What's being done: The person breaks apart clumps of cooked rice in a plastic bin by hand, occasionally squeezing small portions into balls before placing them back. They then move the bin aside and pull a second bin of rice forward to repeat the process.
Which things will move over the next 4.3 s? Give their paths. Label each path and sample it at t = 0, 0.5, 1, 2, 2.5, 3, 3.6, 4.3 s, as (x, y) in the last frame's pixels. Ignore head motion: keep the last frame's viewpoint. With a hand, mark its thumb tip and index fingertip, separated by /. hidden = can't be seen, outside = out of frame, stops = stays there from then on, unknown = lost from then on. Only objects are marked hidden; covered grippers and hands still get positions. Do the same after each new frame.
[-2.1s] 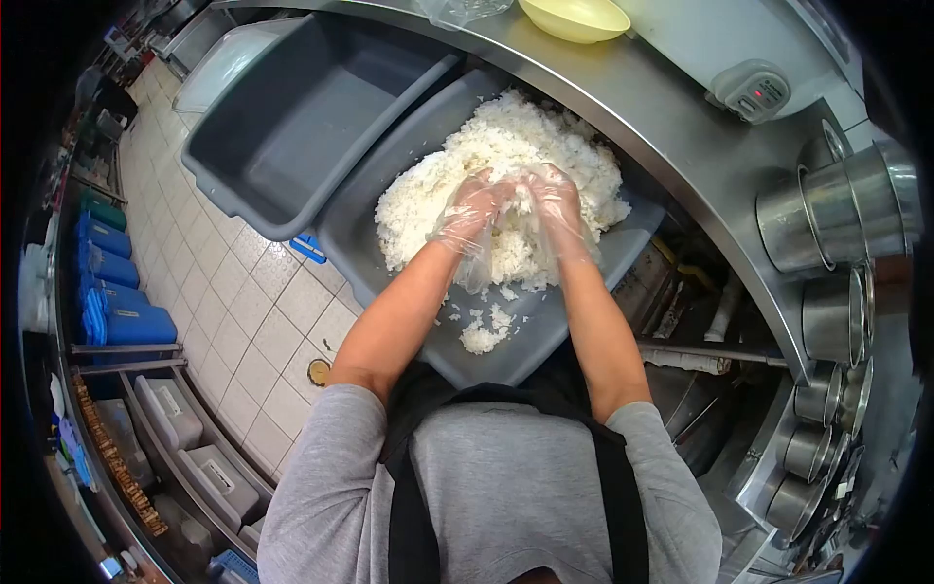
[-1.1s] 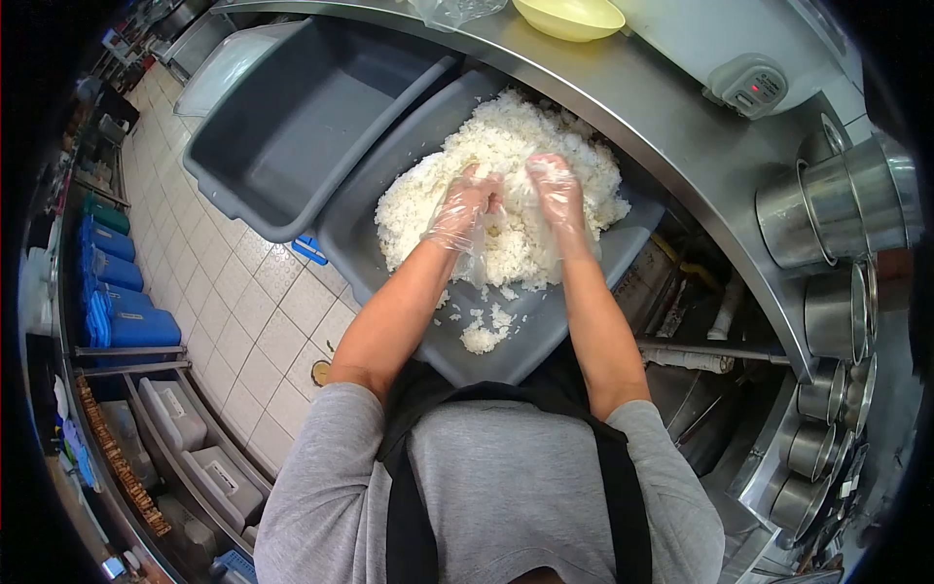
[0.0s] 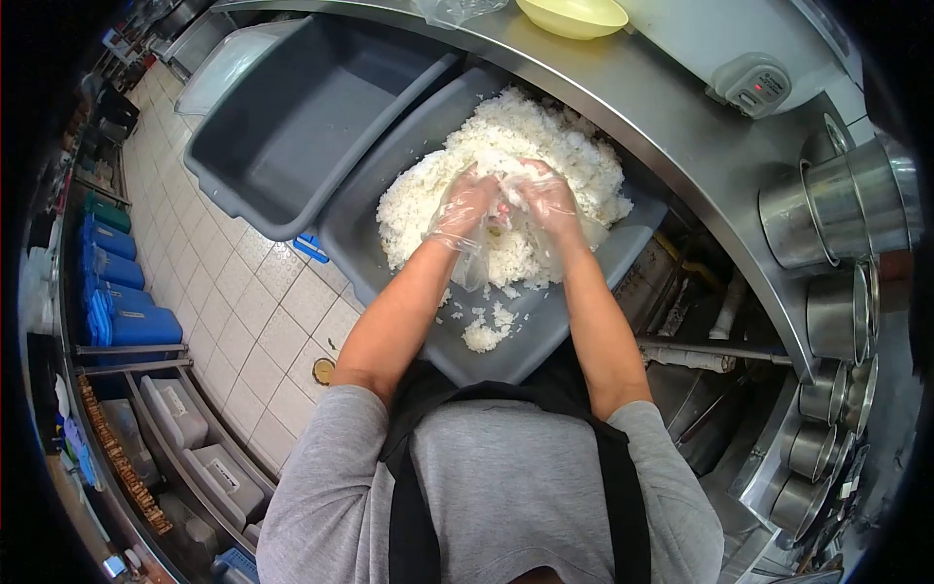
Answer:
left hand: (504, 175)/(500, 177) (516, 183)/(502, 171) (504, 178)/(488, 171) (498, 178)/(500, 156) (529, 200)/(521, 183) (536, 169)/(533, 161) (582, 271)/(563, 247) (560, 308)/(553, 301)
right hand: (510, 185)/(516, 162) (504, 197)/(515, 150) (515, 189)/(521, 172) (566, 162)/(571, 142) (630, 161)/(596, 138) (630, 161)/(591, 134) (618, 164)/(593, 142) (511, 178)/(536, 122)

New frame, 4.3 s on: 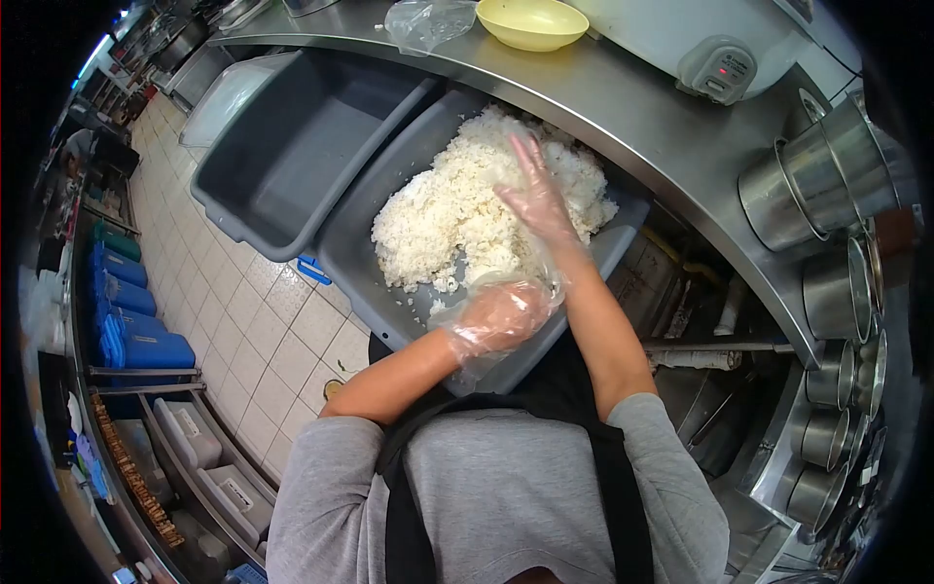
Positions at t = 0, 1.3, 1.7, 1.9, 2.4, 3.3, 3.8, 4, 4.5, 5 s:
left hand: (544, 311)/(538, 305) (449, 158)/(447, 165) (444, 165)/(448, 176) (446, 171)/(445, 180) (435, 177)/(444, 191) (549, 265)/(555, 247) (557, 297)/(556, 297) (544, 307)/(553, 294) (527, 267)/(537, 246) (527, 271)/(536, 251)
right hand: (488, 190)/(509, 135) (458, 239)/(448, 191) (467, 241)/(441, 202) (467, 242)/(440, 204) (471, 234)/(449, 192) (547, 155)/(528, 142) (539, 151)/(514, 144) (467, 191)/(497, 130) (482, 219)/(477, 172) (479, 217)/(455, 183)

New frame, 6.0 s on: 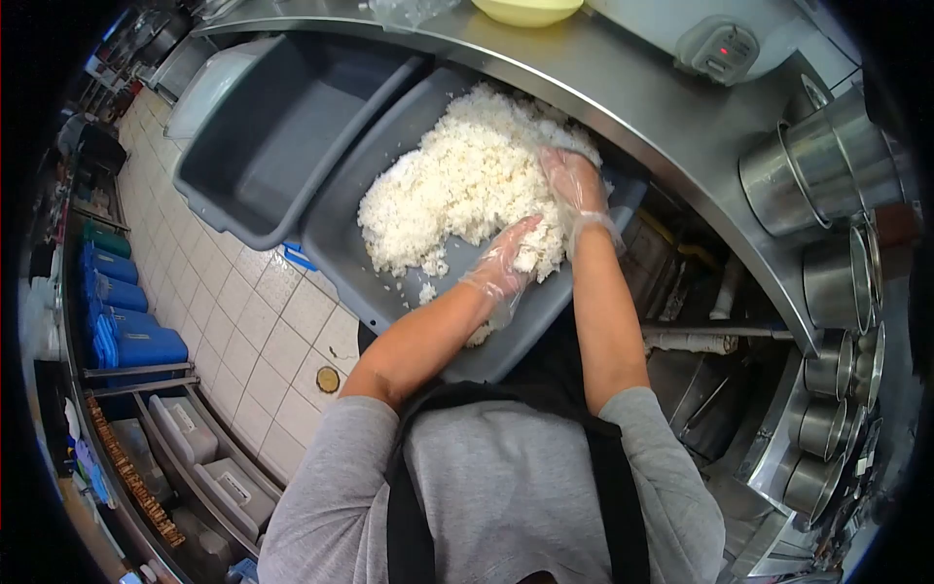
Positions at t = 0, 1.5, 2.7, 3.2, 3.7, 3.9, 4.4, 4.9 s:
pile of cooked white rice: (486, 184) (469, 171) (477, 169) (483, 169) (479, 168) (481, 169) (483, 177) (479, 191)
left hand: (533, 217)/(543, 219) (463, 141)/(486, 150) (479, 151)/(492, 178) (486, 165)/(481, 169) (473, 147)/(482, 151) (493, 171)/(483, 167) (487, 173)/(451, 142) (506, 307)/(509, 262)
right hand: (543, 155)/(548, 163) (460, 175)/(483, 129) (468, 194)/(485, 137) (496, 181)/(494, 156) (470, 194)/(480, 143) (480, 180)/(486, 145) (516, 159)/(535, 132) (522, 153)/(535, 135)

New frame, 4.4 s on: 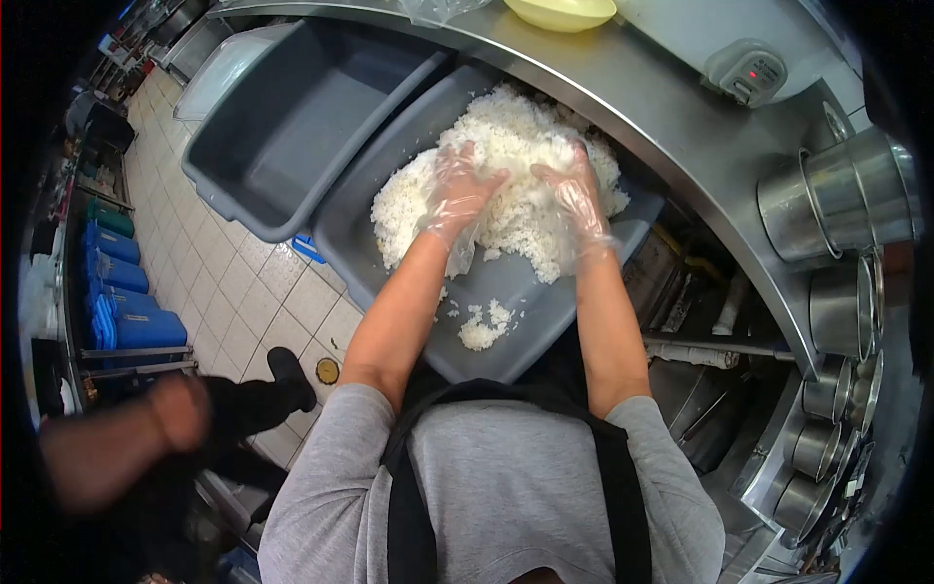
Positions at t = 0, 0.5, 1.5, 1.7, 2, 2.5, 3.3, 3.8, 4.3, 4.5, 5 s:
pile of cooked white rice: (502, 181) (498, 195) (510, 195) (509, 194) (508, 200) (516, 201) (520, 191) (527, 193) (525, 194) (526, 191) (520, 185)
left hand: (507, 177)/(472, 142) (518, 313)/(523, 268) (457, 210)/(437, 174) (452, 183)/(421, 151) (462, 194)/(428, 178) (462, 251)/(455, 199) (491, 182)/(484, 162) (486, 209)/(452, 183) (480, 190)/(477, 171) (479, 193)/(464, 177) (511, 157)/(489, 150)
right hand: (538, 166)/(558, 138) (545, 160)/(558, 142) (554, 174)/(561, 133) (550, 165)/(557, 137) (532, 161)/(547, 149) (531, 166)/(544, 150) (517, 183)/(531, 154) (518, 181)/(540, 150) (515, 181)/(531, 161) (519, 182)/(535, 161) (490, 194)/(497, 143)

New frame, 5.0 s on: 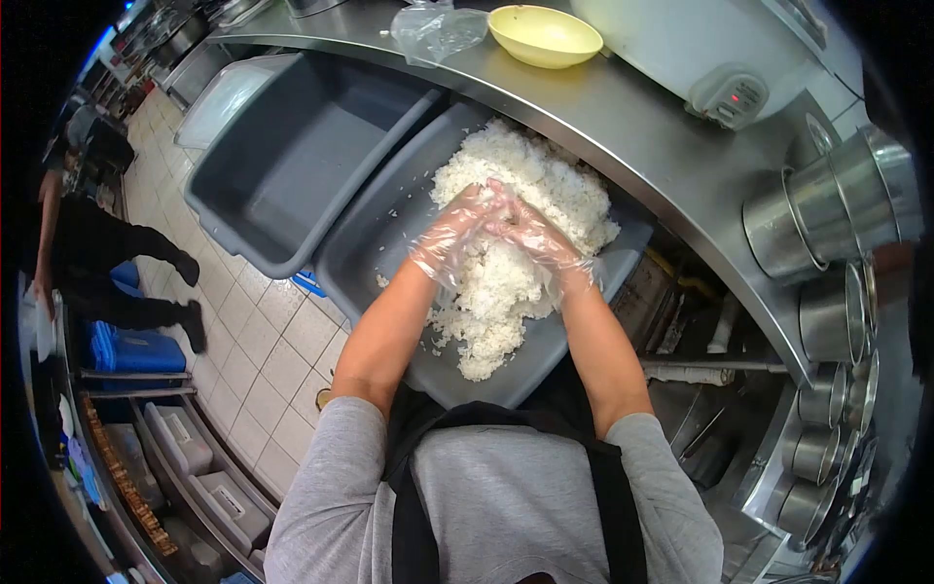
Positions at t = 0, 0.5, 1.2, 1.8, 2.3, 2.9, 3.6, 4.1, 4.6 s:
left hand: (505, 197)/(483, 188) (484, 190)/(462, 179) (475, 177)/(486, 190) (476, 173)/(460, 164) (483, 191)/(480, 188) (448, 170)/(466, 178) (488, 191)/(485, 188) (468, 197)/(460, 183) (457, 183)/(453, 173)
right hand: (486, 232)/(491, 181) (482, 199)/(489, 180) (476, 217)/(492, 168) (465, 219)/(485, 161) (490, 214)/(490, 181) (457, 227)/(460, 176) (507, 203)/(497, 180) (515, 197)/(522, 176) (512, 182)/(521, 177)

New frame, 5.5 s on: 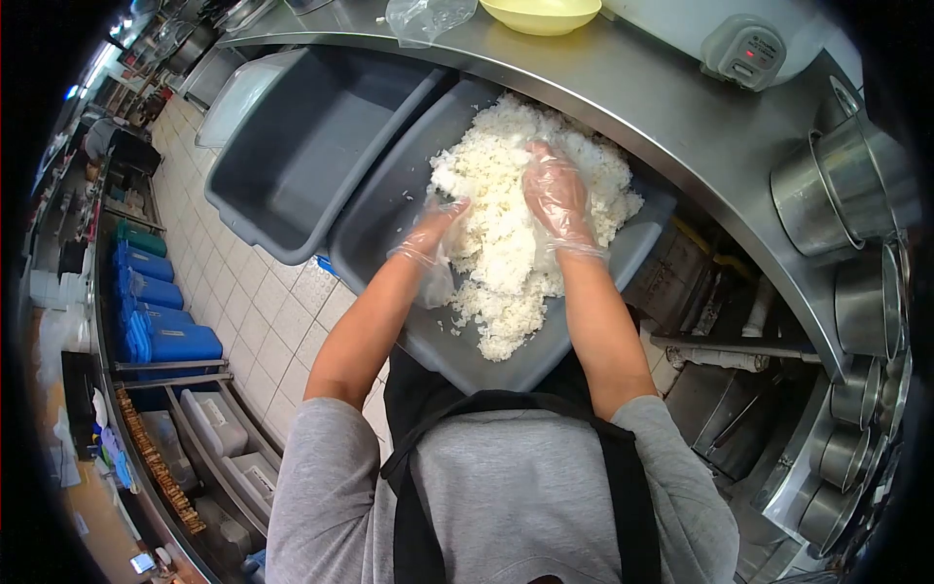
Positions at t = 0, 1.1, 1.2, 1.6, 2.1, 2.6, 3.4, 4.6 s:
left hand: (462, 198)/(441, 192) (497, 175)/(487, 167) (494, 172)/(482, 162) (449, 156)/(460, 151) (504, 181)/(497, 165) (478, 164)/(484, 166) (495, 178)/(500, 183) (499, 179)/(492, 171)
right hand: (533, 170)/(529, 149) (494, 188)/(507, 155) (491, 192)/(500, 154) (486, 192)/(502, 150) (474, 204)/(478, 163) (490, 194)/(490, 171) (498, 192)/(509, 156) (493, 198)/(486, 157)

